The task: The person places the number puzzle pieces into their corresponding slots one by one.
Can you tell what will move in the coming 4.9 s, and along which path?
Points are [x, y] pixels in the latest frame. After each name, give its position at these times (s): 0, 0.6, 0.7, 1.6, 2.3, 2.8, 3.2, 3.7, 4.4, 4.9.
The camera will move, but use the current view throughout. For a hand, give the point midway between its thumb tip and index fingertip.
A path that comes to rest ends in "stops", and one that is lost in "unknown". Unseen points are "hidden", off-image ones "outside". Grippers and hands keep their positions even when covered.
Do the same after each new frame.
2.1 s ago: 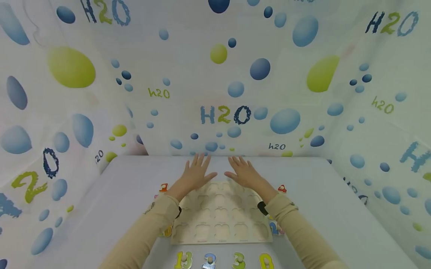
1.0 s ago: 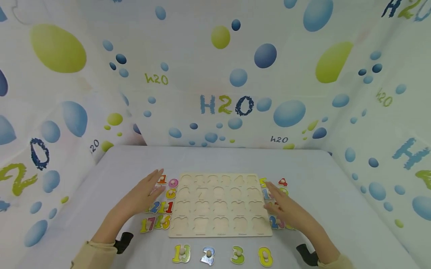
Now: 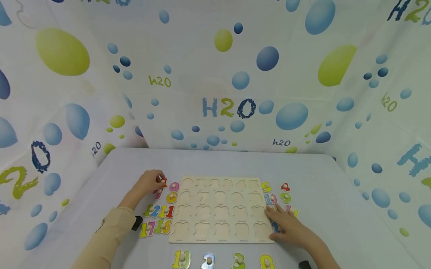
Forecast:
red-orange number 1 piece: [164, 182] [164, 181] [167, 177] [201, 184] stops
pink number 7 piece: [158, 194] [158, 194] [158, 194] [158, 194] [158, 194] [157, 194] [158, 191] [183, 184] [204, 196] [203, 197]
left hand: [159, 182] [160, 180] [165, 176] [196, 182] [172, 183] [150, 197] [155, 191] [179, 184] [201, 194] [198, 192]

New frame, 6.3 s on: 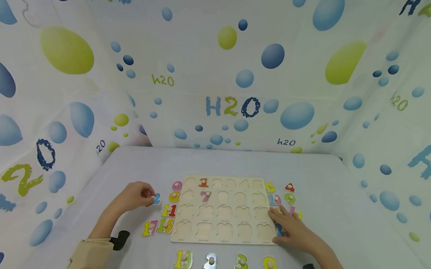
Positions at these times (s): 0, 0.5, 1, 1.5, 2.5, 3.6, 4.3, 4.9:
green and blue number 12 piece: [189, 209] [207, 210] stops
yellow and pink number 17 piece: [150, 228] [150, 228] [150, 228] [150, 228] [151, 221] [206, 230] stops
green and yellow number 16 piece: [166, 226] [166, 226] [166, 226] [166, 226] [166, 226] [166, 226] [167, 229] [180, 224]

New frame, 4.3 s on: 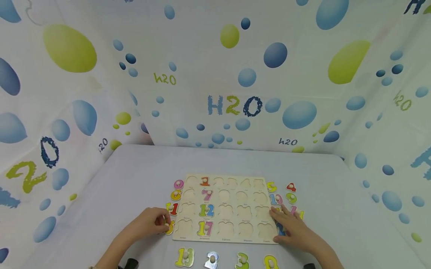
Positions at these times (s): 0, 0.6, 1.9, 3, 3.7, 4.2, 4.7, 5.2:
green and yellow number 16 piece: [169, 227] [182, 222] [184, 227] stops
yellow and red number 11 piece: [172, 208] [172, 208] [172, 208] [188, 210] stops
orange-yellow number 6 piece: [176, 195] [176, 195] [176, 195] [176, 195] [176, 195] [177, 196] [184, 194] [190, 195]
left hand: [164, 227] [178, 221] [164, 207] [183, 208] [178, 201] [173, 194] [178, 192] [185, 193]

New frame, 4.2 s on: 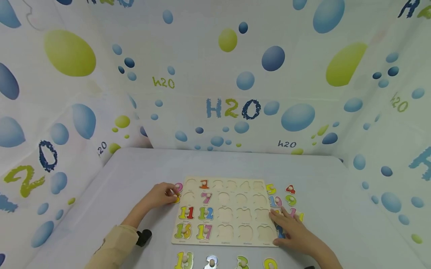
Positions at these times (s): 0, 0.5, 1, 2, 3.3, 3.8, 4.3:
orange-yellow number 6 piece: [176, 199] [183, 197] [189, 198] stops
pink number 0 piece: [178, 187] [178, 187] [178, 187] [178, 187] [191, 184] stops
left hand: [172, 197] [177, 195] [184, 196] [174, 184] [187, 183] [187, 186] [181, 257]

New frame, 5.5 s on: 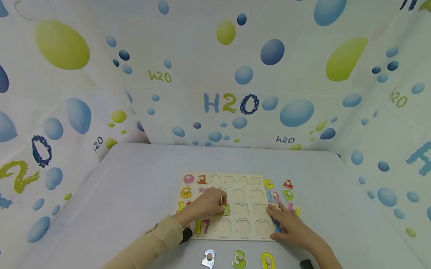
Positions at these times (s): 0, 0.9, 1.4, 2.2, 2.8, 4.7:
blue number 2 piece: [208, 259] [210, 259] [214, 188] [217, 182] [215, 180] [215, 180]
left hand: [217, 208] [206, 260] [211, 189] [213, 180] [208, 184] [173, 210]

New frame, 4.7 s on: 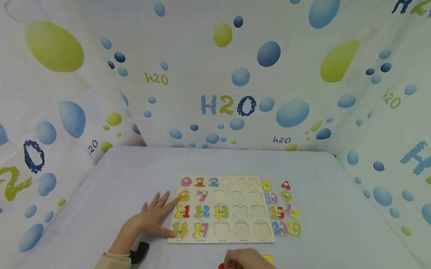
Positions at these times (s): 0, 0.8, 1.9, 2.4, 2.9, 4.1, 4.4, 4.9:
green number 3 piece: [240, 263] [240, 263] [237, 265] [232, 186] [227, 183] stops

